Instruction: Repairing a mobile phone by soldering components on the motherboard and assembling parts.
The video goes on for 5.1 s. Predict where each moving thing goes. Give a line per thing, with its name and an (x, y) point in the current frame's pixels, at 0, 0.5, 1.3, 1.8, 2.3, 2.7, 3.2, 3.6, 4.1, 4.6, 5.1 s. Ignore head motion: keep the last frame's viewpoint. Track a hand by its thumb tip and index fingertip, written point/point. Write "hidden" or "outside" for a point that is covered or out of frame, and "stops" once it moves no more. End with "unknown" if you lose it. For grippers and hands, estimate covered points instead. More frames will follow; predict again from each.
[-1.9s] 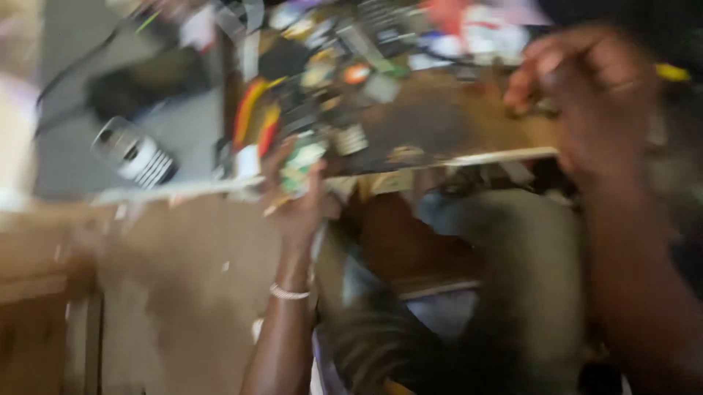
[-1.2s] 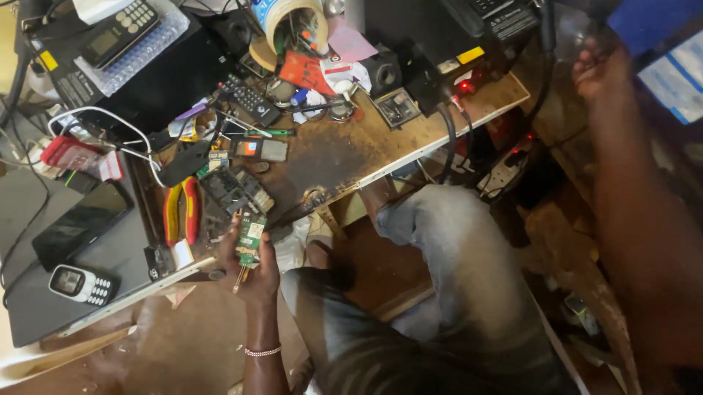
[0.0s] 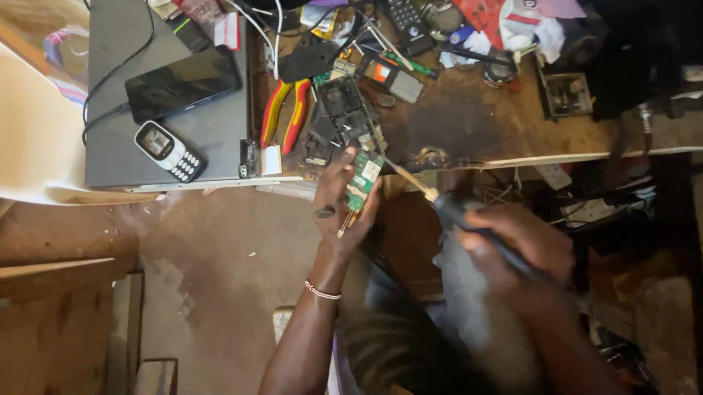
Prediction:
black-handled soldering iron: (457, 214) (436, 214) (429, 214) (430, 216) stops
right hand: (474, 237)/(471, 222) (443, 234)/(441, 219) (434, 238)/(431, 218) (435, 238)/(433, 222) (432, 241)/(430, 228) (441, 244)/(435, 227) (436, 243)/(431, 226) (435, 241)/(430, 225) (434, 242)/(430, 222) (440, 246)/(435, 224) (440, 245)/(434, 224)

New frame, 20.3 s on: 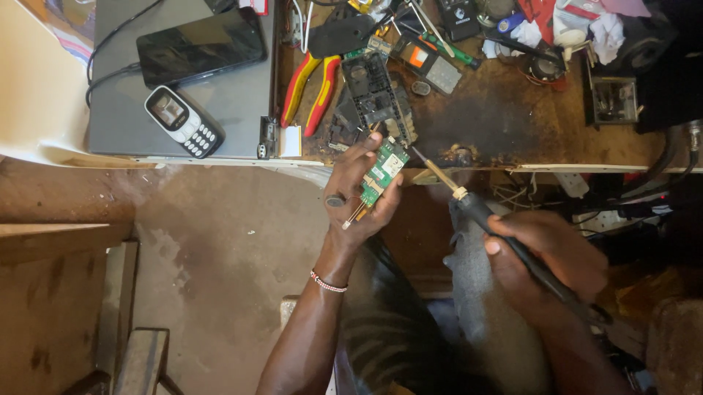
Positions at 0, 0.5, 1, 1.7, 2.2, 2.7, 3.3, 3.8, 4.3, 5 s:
green phone motherboard with screen: (384, 171) (379, 171) (373, 169) (388, 175) (379, 173) (388, 166) (367, 161) (326, 157) (348, 154) (348, 140)
black-handled soldering iron: (482, 215) (530, 204) outside hidden hidden hidden hidden hidden hidden hidden
black plastic phone housing frame: (370, 88) (370, 88) (370, 88) (370, 88) (370, 88) (370, 88) (332, 84) (261, 101) (249, 110) (249, 110)
left hand: (398, 177)/(373, 157) (395, 178)/(368, 155) (388, 172)/(362, 150) (403, 181)/(376, 161) (396, 177)/(365, 156) (409, 170)/(382, 151) (381, 163)/(359, 146) (344, 161)/(305, 146) (366, 159)/(331, 140) (362, 142)/(338, 129)
right hand: (493, 239)/(492, 225) (556, 221)/(555, 203) outside outside unknown

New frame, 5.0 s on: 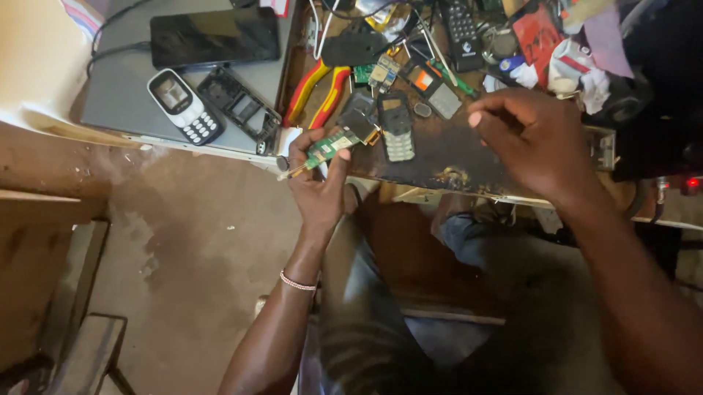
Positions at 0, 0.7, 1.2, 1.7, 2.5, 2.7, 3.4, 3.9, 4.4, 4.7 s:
green phone motherboard with screen: (332, 147) (370, 166) (388, 177) (406, 171) (390, 144) (376, 149) (374, 154) (372, 167) (362, 174) (360, 176)
left hand: (345, 151)/(323, 136) (383, 172)/(368, 152) (395, 182)/(397, 166) (381, 176)/(417, 180) (382, 178)/(401, 176) (374, 172)/(390, 178) (373, 162)/(377, 174) (367, 167)/(385, 159) (354, 182)/(383, 153) (352, 187)/(385, 157)
right hand: (476, 116)/(468, 110) (402, 196)/(391, 158) (411, 194)/(409, 177) (428, 173)/(425, 167) (420, 150)/(415, 141) (404, 163)/(400, 152) (402, 174)/(402, 170) (383, 200)/(386, 175) (385, 206)/(389, 185) (388, 195)/(384, 183)

